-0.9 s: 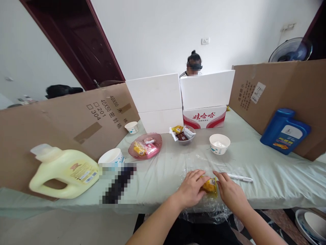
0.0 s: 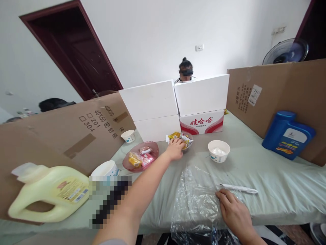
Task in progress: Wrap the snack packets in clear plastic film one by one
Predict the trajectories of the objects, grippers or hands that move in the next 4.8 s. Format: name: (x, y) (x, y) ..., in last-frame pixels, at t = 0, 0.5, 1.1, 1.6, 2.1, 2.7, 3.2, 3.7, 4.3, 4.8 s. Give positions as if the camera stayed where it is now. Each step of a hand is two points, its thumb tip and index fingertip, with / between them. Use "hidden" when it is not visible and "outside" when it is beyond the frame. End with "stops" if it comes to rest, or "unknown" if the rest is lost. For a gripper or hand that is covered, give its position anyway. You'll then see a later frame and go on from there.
clear plastic film: (199, 201) (191, 204) (191, 197) (186, 196) (183, 192) (184, 193) (178, 200) (181, 198) stops
left hand: (182, 150)/(186, 146) (189, 192)/(192, 181) (156, 238)/(167, 222) (154, 203)/(157, 201) (154, 189)/(153, 190) (180, 199)/(177, 181) (156, 229)/(160, 213) (150, 200)/(154, 200) (159, 188)/(160, 184) (167, 202)/(164, 186)
right hand: (222, 199)/(217, 194) (208, 199)/(203, 193) (231, 234)/(220, 212) (223, 213)/(221, 214) (206, 185)/(205, 177) (190, 196)/(189, 179) (212, 220)/(202, 207) (209, 197)/(208, 199) (203, 190)/(204, 185) (207, 215)/(201, 192)

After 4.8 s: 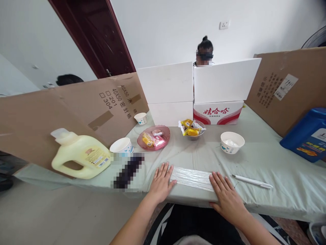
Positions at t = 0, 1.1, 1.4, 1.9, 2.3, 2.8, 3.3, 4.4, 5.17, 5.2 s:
clear plastic film: (191, 178) (199, 178) (195, 178) (195, 180) (198, 177) (202, 186) (196, 178) hidden hidden hidden
white paper bowl with blue pattern: (232, 143) (232, 143) (232, 143) (232, 143) (232, 143) (232, 143) (232, 143) (232, 140) (264, 135) (265, 134)
left hand: (175, 180)/(173, 166) (201, 206)/(198, 176) (202, 205)/(204, 184) (192, 175)/(192, 178) (193, 177)/(197, 170) (198, 185)/(204, 178) (191, 180)/(197, 168) (191, 179)/(196, 173) stops
right hand: (212, 197)/(209, 176) (199, 164)/(195, 159) (195, 165)/(192, 161) (194, 166)/(192, 163) (202, 193)/(197, 177) (208, 199)/(202, 200) (199, 170)/(199, 173) (229, 147)/(222, 145) (268, 138)/(265, 140) (269, 136)/(266, 138)

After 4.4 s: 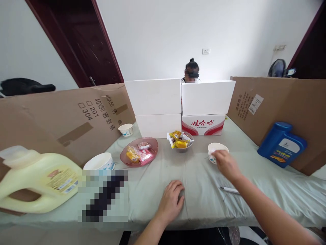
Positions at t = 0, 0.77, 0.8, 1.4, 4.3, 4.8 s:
white paper bowl with blue pattern: (218, 152) (244, 146) (245, 145) (235, 122) stops
metal bowl of snack packets: (181, 144) (181, 144) (181, 144) (181, 143) (236, 132) (236, 132)
pink snack packet: (145, 156) (145, 156) (145, 156) (145, 156) hidden (158, 145)
yellow snack packet: (132, 155) (132, 155) (132, 155) (132, 155) hidden (153, 156)
right hand: (216, 159)/(210, 157) (248, 148)/(246, 150) (248, 146)/(246, 148) (194, 150)/(192, 144) unknown

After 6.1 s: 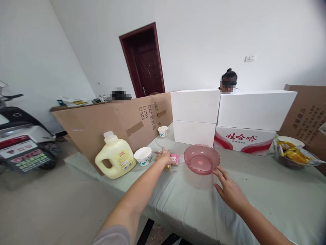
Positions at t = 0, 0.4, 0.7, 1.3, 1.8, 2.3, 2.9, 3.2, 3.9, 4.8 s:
yellow snack packet: (163, 162) (163, 167) (163, 167) (163, 167) (167, 168) (224, 213) (223, 212) (227, 214) (216, 208) (220, 218)
clear plastic film: hidden (163, 166) (163, 166) (163, 166) (167, 167) (225, 211) (225, 211) (228, 213) (223, 212) (218, 216)
white paper bowl with blue pattern: (143, 157) (152, 144) (159, 134) (259, 183) (254, 171) stops
right hand: (217, 183)/(213, 174) (237, 224)/(232, 213) (244, 232)/(240, 213) (264, 195)/(263, 194) (273, 216)/(270, 208) (281, 241)/(272, 230) (273, 232)/(258, 220) (241, 226)/(243, 206) (277, 244)/(267, 232) (239, 219)/(230, 206)

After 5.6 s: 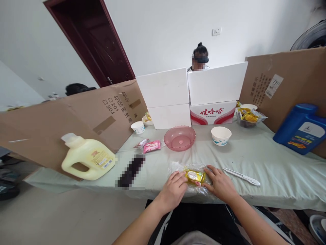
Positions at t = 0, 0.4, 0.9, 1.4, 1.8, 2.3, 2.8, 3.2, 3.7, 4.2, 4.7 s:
pink plastic bowl: (180, 138) (180, 138) (180, 138) (180, 138) (180, 138) (179, 139) (186, 135) stops
yellow snack packet: (195, 176) (195, 178) (178, 148) (188, 137) stops
clear plastic film: (193, 179) (194, 182) (188, 179) (193, 182) (193, 181) (189, 176) (194, 176) (192, 173) (192, 173) (190, 165) (191, 166)
left hand: (185, 188)/(189, 190) (190, 186)/(195, 184) (179, 152)/(179, 142) (196, 176)/(198, 170) (191, 187)/(193, 170) (173, 155)/(172, 150) (186, 168)/(188, 160) (168, 180)/(170, 171) (165, 176)/(166, 181) (168, 160)/(167, 162) (179, 167)/(180, 159)
right hand: (204, 183)/(204, 169) (203, 185)/(204, 170) (204, 185)/(204, 170) (203, 183)/(205, 169) (204, 173)/(202, 168) (205, 175)/(206, 163) (204, 177)/(208, 161) (220, 193)/(215, 169) (219, 183)/(216, 185) (212, 161)/(213, 154) (203, 175)/(203, 160)

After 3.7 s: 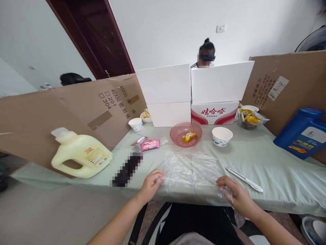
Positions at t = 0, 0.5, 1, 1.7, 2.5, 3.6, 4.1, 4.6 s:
clear plastic film: (192, 174) (189, 166) (190, 167) (190, 164) (195, 168) (200, 167) (202, 165) (203, 171)
left hand: (164, 177)/(165, 181) (167, 160)/(165, 161) (178, 168)/(179, 159) (164, 160)/(166, 160) (185, 173)/(184, 163) (198, 171)/(200, 167) (198, 165)/(202, 163) (200, 170)/(205, 163)
right hand: (220, 186)/(217, 187) (212, 162)/(213, 155) (202, 176)/(203, 161) (216, 165)/(215, 167) (213, 194)/(209, 175) (200, 158)/(197, 153) (205, 185)/(199, 172) (205, 192)/(201, 181)

